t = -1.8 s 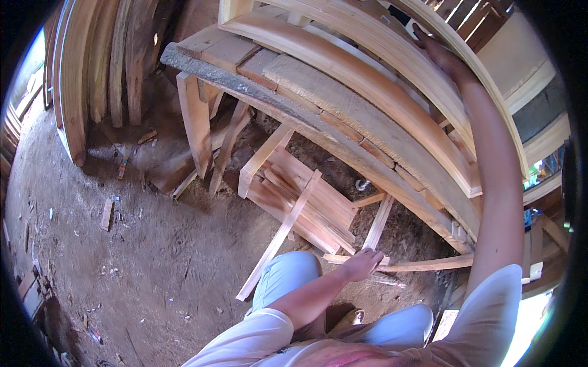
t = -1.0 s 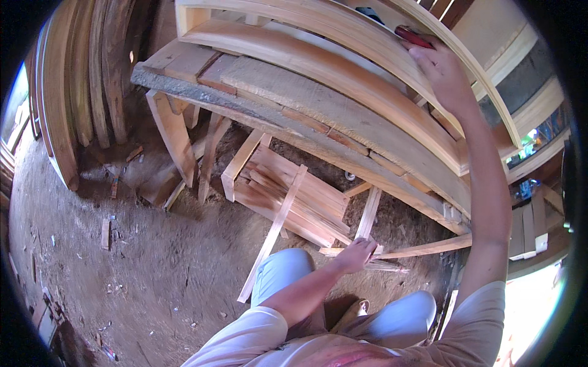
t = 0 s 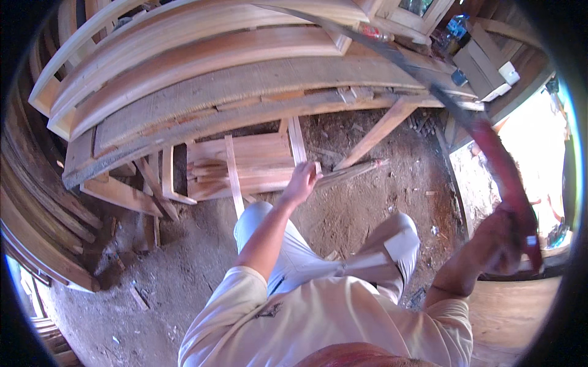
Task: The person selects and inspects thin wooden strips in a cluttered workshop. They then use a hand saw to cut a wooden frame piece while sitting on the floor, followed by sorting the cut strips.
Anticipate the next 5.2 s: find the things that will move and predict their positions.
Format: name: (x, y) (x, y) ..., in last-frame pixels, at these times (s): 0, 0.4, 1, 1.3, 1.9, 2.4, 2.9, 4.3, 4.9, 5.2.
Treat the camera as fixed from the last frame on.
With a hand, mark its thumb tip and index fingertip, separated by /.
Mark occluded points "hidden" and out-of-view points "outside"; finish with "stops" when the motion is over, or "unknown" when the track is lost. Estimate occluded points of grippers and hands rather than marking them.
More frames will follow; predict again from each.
hand saw with red handle: (432, 87) (443, 206) (394, 212) (390, 213) (377, 198) (355, 214) (373, 210) stops
short thin wooden strip: (314, 173) (305, 173) (302, 176) (300, 177) (298, 174) (290, 178) (271, 194) (249, 185) stops
left hand: (321, 175)/(315, 166) (310, 177)/(307, 169) (297, 176)/(295, 165) (293, 173)/(288, 161) (294, 168)/(283, 165) (292, 166)/(279, 164) (269, 180)/(262, 178) (221, 147)/(211, 144) (216, 151)/(208, 143) (218, 156)/(205, 146)
right hand: (507, 218)/(517, 214) (507, 220)/(511, 211) (414, 234)/(417, 229) (415, 214)/(413, 224) (409, 203)/(404, 207) (391, 231)/(387, 236) (337, 207)/(337, 197) (272, 198)/(271, 191) (269, 197)/(267, 191) (272, 193)/(268, 190)

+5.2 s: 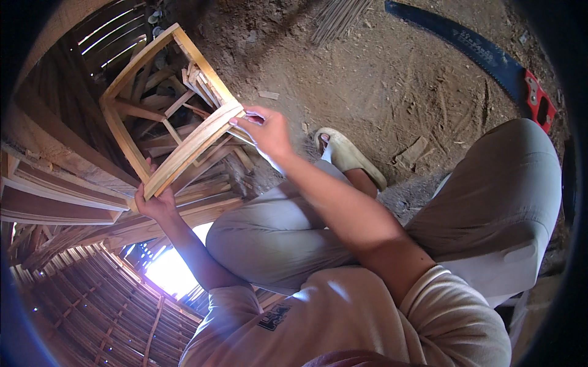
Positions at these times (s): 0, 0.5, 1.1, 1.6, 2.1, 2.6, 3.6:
left hand: (143, 187)/(147, 162) (145, 188)/(150, 162) (145, 184)/(148, 161) (144, 185)/(147, 162) (144, 187)/(148, 162) (145, 187)/(148, 161) (165, 170)/(166, 144)
right hand: (234, 123)/(241, 110) (232, 120)/(242, 108) (232, 115)/(243, 106) (224, 127)/(241, 99) (225, 126)/(242, 100) (228, 124)/(246, 98) (261, 105)/(272, 86)

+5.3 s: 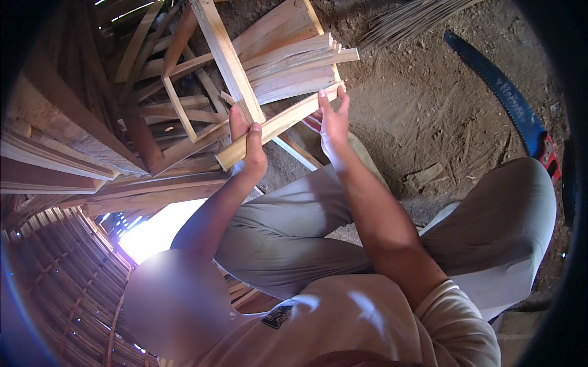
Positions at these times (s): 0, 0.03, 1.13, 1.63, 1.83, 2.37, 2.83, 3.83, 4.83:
short thin wooden strip: (283, 122) (283, 121) (309, 115) (311, 89) (309, 90) (305, 99) (301, 104) (298, 101) (301, 108)
left hand: (249, 127)/(233, 105) (250, 127)/(234, 105) (302, 99)/(296, 103) (315, 82)/(306, 88) (315, 76)/(304, 82) (311, 86)/(293, 88) (304, 89)/(288, 91) (306, 87)/(305, 89) (305, 93)/(290, 92)
right hand: (322, 93)/(336, 91) (321, 93)/(337, 91) (330, 90)/(351, 86) (419, 23)/(423, 24) unknown

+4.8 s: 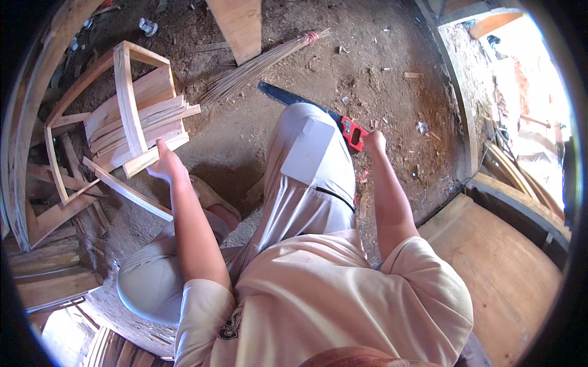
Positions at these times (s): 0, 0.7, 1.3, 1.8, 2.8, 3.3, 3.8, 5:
hand saw with red handle: (323, 110) (321, 102) (359, 92) (158, 121) (170, 127) (224, 114) (147, 133) (161, 135)
right hand: (363, 132)/(368, 134) (367, 125)/(364, 120) (451, 80)/(441, 75) (204, 77)/(213, 91) (214, 86)/(224, 96) (285, 74)/(294, 88) (180, 90)/(188, 102) (214, 105)/(225, 116)

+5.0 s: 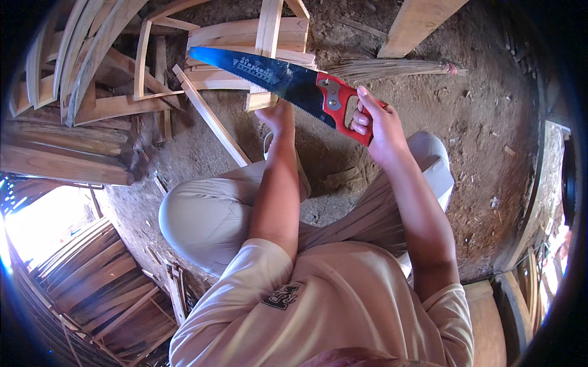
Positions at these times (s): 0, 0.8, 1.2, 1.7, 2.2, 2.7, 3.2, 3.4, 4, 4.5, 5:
hand saw with red handle: (287, 83) (307, 75) (289, 77) (305, 72) (320, 74) (319, 73) (344, 85) (366, 93) (423, 158) (454, 147) (430, 120)
short thin wooden strip: (267, 99) (268, 98) (262, 101) (240, 109) (227, 105) (221, 104) (230, 102) (229, 102) (263, 99) (291, 116) (292, 117)
left hand: (280, 89)/(268, 84) (281, 86)/(269, 83) (276, 93)/(259, 87) (263, 97)/(251, 89) (264, 87)/(248, 82) (261, 85)/(254, 79) (269, 84)/(260, 77) (265, 85)/(254, 78) (273, 88)/(261, 86) (304, 105)/(297, 102) (324, 98)/(302, 98)
right hand: (366, 89)/(369, 105) (386, 67)/(389, 82) (356, 61)/(360, 76) (352, 63)/(352, 75) (337, 61)/(327, 73) (332, 64)/(329, 78) (360, 81)/(353, 96) (391, 92)/(390, 107) (505, 229)/(499, 214) (515, 230)/(504, 232) (516, 197)/(500, 211)

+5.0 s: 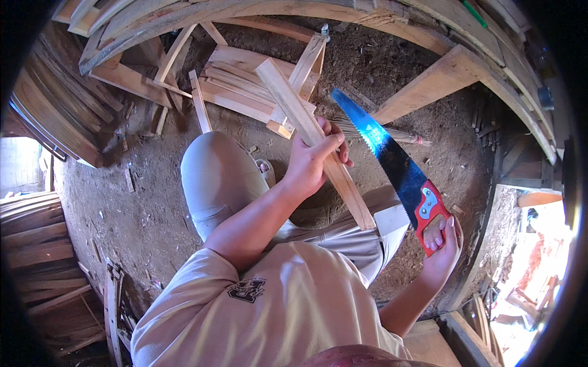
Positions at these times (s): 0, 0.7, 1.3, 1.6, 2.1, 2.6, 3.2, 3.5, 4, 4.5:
hand saw with red handle: (397, 167) (389, 168) (387, 169) (389, 172) (388, 183) (388, 187) (402, 183) (401, 187) (410, 197) (400, 190)
short thin wooden strip: (317, 142) (327, 139) (333, 155) (315, 146) (268, 65) (255, 54) (266, 123) (304, 88) (339, 81) (290, 84)
left hand: (343, 136)/(326, 132) (350, 130)/(337, 129) (353, 135)/(338, 131) (332, 115)/(319, 120) (252, 47)/(255, 45) (223, 49)/(228, 47) (304, 104)/(310, 114) (334, 106)/(336, 80) (370, 99)/(383, 65) (323, 90)/(320, 71)
right hand: (455, 217)/(443, 228) (421, 192)/(414, 199) (407, 187)/(403, 193) (409, 190)/(405, 197) (410, 204)/(407, 211) (405, 207)/(403, 216) (423, 215)/(421, 218) (418, 232)/(415, 236) (417, 245)/(415, 253) (411, 239)/(408, 245)

